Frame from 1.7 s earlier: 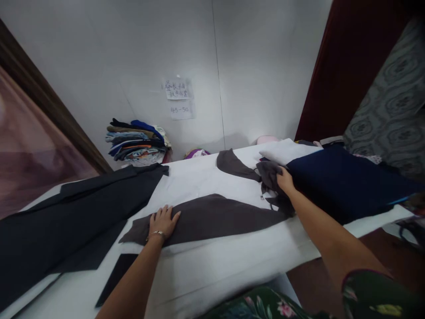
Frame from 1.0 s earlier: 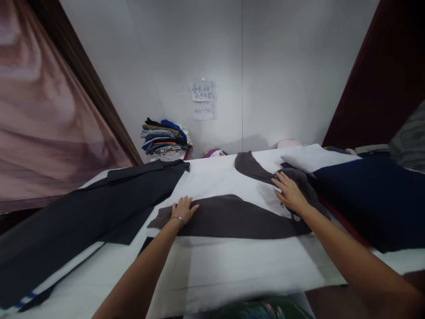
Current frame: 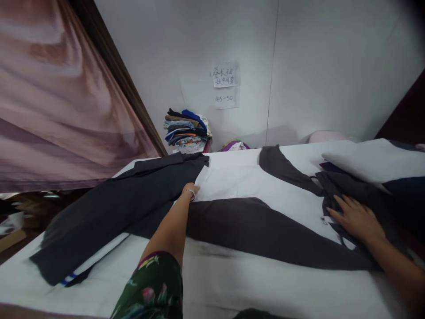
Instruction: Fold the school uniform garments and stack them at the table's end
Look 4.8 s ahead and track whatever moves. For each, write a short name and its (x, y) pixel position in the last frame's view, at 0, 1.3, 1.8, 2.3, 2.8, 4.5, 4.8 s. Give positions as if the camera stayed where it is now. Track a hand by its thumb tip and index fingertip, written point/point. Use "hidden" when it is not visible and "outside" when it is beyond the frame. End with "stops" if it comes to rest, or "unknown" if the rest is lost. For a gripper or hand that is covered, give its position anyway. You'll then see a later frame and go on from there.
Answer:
grey and white hooded jacket: (266, 198) (261, 201) (261, 198) (267, 211) stops
left hand: (197, 186)/(194, 188) (213, 171)/(218, 164) (209, 168)/(210, 168) (194, 205)/(200, 205) (194, 206)/(199, 206) (232, 222)/(227, 207) (232, 222)/(228, 208)

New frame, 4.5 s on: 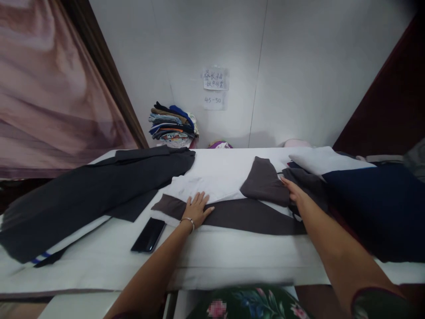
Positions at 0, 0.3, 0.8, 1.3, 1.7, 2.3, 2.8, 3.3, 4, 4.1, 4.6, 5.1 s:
left hand: (212, 207)/(209, 196) (213, 207)/(210, 196) (210, 206)/(209, 203) (200, 205)/(202, 207) (177, 185)/(174, 185) (184, 179)/(180, 180) (180, 179)/(172, 184) (182, 182)/(178, 180) (199, 187)/(195, 182) (199, 187)/(195, 182) (209, 194)/(206, 187) (210, 193)/(206, 187)
right hand: (278, 176)/(275, 179) (282, 183)/(281, 183) (239, 203)/(234, 193) (235, 210)/(230, 203) (235, 211)/(230, 206) (235, 212)/(229, 205) (235, 212)/(229, 205) (235, 212)/(229, 205) (233, 211)/(227, 205) (233, 211)/(227, 204) (246, 209)/(240, 203) (304, 214)/(298, 207)

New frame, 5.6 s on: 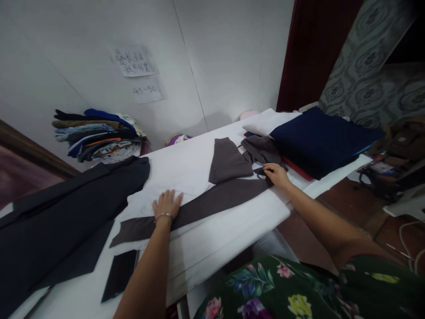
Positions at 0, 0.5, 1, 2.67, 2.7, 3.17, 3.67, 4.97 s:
grey and white hooded jacket: (205, 184) (205, 185) (208, 185) (208, 185) (208, 185) (206, 186) (209, 191) (213, 189)
left hand: (180, 194)/(174, 191) (180, 195)/(175, 191) (194, 201)/(188, 193) (194, 205)/(187, 195) unknown
right hand: (264, 171)/(260, 171) (259, 178)/(261, 182) (244, 193)/(237, 186) (231, 149)/(234, 149) (231, 150)/(234, 150) (225, 145)/(221, 146) unknown

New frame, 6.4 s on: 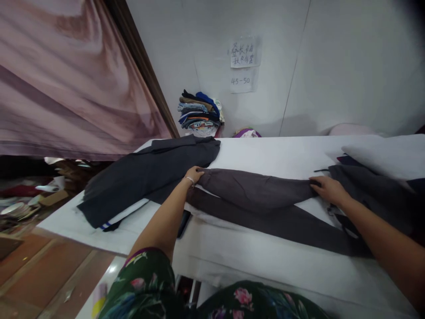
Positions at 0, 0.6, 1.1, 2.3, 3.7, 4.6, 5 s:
grey and white hooded jacket: (269, 198) (272, 201) (268, 202) (247, 194) (252, 195) (257, 200) (253, 200)
left hand: (204, 174)/(200, 170) (227, 184)/(222, 177) (216, 173)/(211, 172) (196, 172)/(186, 167) (242, 187)/(237, 177) unknown
right hand: (311, 184)/(308, 180) (282, 193)/(281, 183) (281, 193)/(281, 184) unknown

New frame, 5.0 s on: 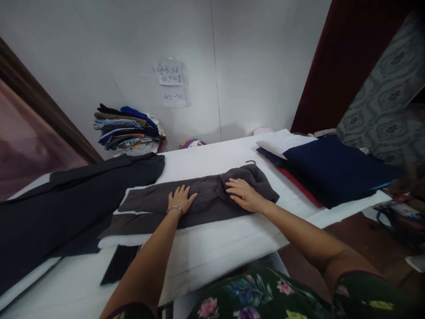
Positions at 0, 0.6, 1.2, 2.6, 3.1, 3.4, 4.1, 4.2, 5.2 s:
grey and white hooded jacket: (203, 199) (203, 196) (210, 194) (216, 196) (213, 198) (206, 198) (201, 201) stops
right hand: (232, 198)/(224, 194) (253, 188)/(252, 174) (297, 176)/(290, 172) unknown

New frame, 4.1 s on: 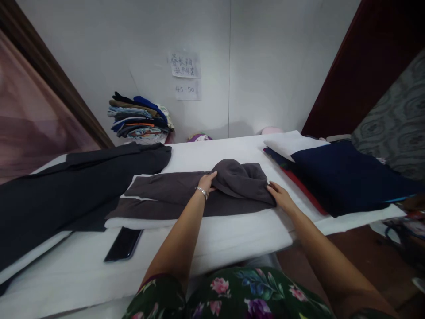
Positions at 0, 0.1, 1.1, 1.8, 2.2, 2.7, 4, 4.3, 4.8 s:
grey and white hooded jacket: (203, 195) (202, 195) (201, 194) (198, 194) (199, 195) (197, 195) (239, 201) (235, 202) (233, 198)
left hand: (216, 172)/(215, 174) (216, 171)/(212, 171) (218, 163)/(220, 157) (228, 184)/(224, 175) (225, 186)/(222, 178) (223, 186)/(220, 178) (256, 200)/(252, 187) (252, 199)/(249, 189) (217, 190)/(213, 183)
right hand: (267, 188)/(269, 182) (267, 188)/(269, 182) (256, 182)/(256, 173) (233, 189)/(232, 181) (243, 169)/(246, 159) (239, 181)/(241, 172) (291, 189)/(291, 182) (262, 185)/(262, 171) (242, 192)/(240, 184)

